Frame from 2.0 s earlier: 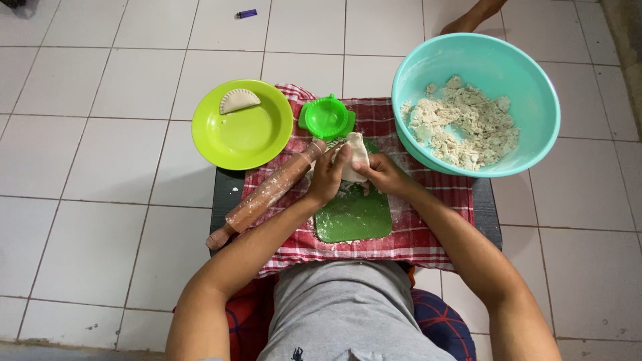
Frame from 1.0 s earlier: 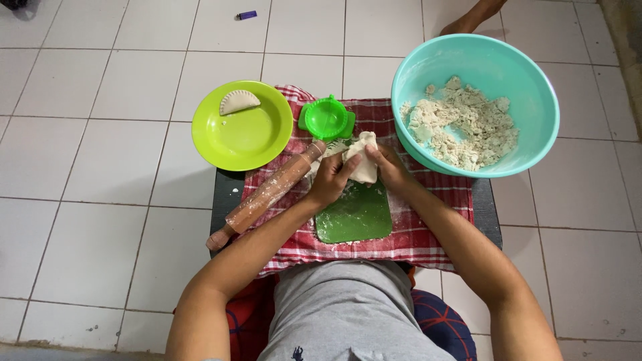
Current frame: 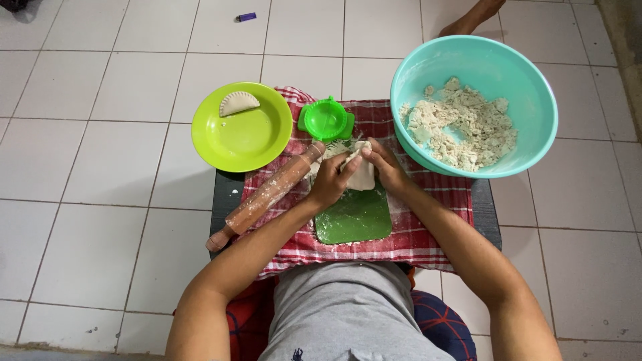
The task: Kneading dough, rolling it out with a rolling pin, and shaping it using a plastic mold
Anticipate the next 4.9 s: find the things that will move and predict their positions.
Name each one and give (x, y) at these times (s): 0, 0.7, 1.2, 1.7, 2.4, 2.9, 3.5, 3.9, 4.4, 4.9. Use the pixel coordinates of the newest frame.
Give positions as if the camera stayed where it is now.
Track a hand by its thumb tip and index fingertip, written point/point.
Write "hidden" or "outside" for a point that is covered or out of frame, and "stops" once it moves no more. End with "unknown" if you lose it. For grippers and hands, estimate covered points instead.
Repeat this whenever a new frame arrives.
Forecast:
piece of white dough: (361, 167) (358, 154) (348, 147) (344, 144) (341, 143) (350, 146) (360, 147) (359, 150) (358, 158) (356, 156)
left hand: (361, 159)/(354, 180) (351, 151)/(354, 164) (348, 152)/(340, 140) (338, 144)/(337, 136) (348, 150)/(338, 140) (347, 153)/(339, 140) (356, 155)/(360, 145) (356, 153)/(356, 150) (356, 152)/(354, 159) (353, 153)/(353, 152)
right hand: (363, 148)/(361, 157) (365, 143)/(360, 143) (370, 149)/(360, 132) (361, 152)/(351, 139) (365, 157)/(353, 147) (363, 146)/(355, 140) (364, 147)/(364, 126) (362, 149)/(358, 141) (365, 146)/(358, 141) (348, 167)/(347, 176)

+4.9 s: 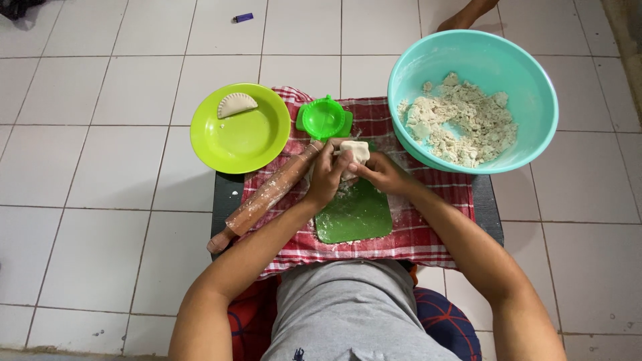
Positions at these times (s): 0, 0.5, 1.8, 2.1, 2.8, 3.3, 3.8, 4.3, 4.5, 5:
piece of white dough: (354, 154) (354, 159) (348, 165) (348, 167) (348, 166) (352, 169) (356, 158) stops
left hand: (351, 152)/(351, 151) (360, 153)/(361, 160) (359, 155)/(367, 149) (364, 157)/(371, 154) (360, 156)/(366, 156) (352, 150)/(368, 147) (354, 155)/(363, 148) (354, 152)/(357, 168) (351, 156)/(355, 169) (348, 153)/(359, 163)
right hand: (347, 166)/(346, 175) (342, 179)/(345, 176) (348, 170)/(348, 182) (346, 175)/(343, 180) (346, 174)/(349, 186) (354, 158)/(348, 180) (352, 162)/(349, 174) (351, 167)/(352, 181) (354, 169)/(353, 178) (358, 155)/(349, 176)

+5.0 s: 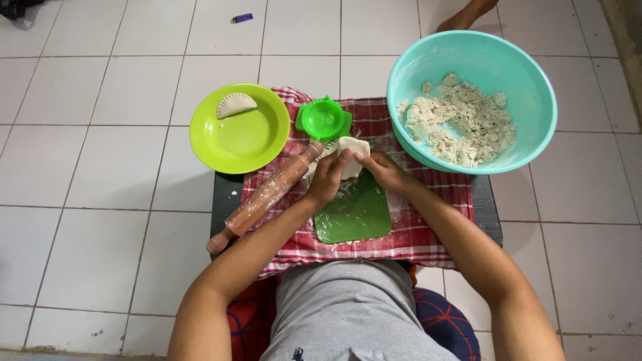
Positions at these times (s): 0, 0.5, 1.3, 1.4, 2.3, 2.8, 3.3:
left hand: (347, 152)/(358, 163) (349, 155)/(363, 165) (353, 154)/(367, 147) (354, 156)/(368, 152) (354, 156)/(367, 148) (353, 155)/(367, 150) (354, 156)/(358, 169)

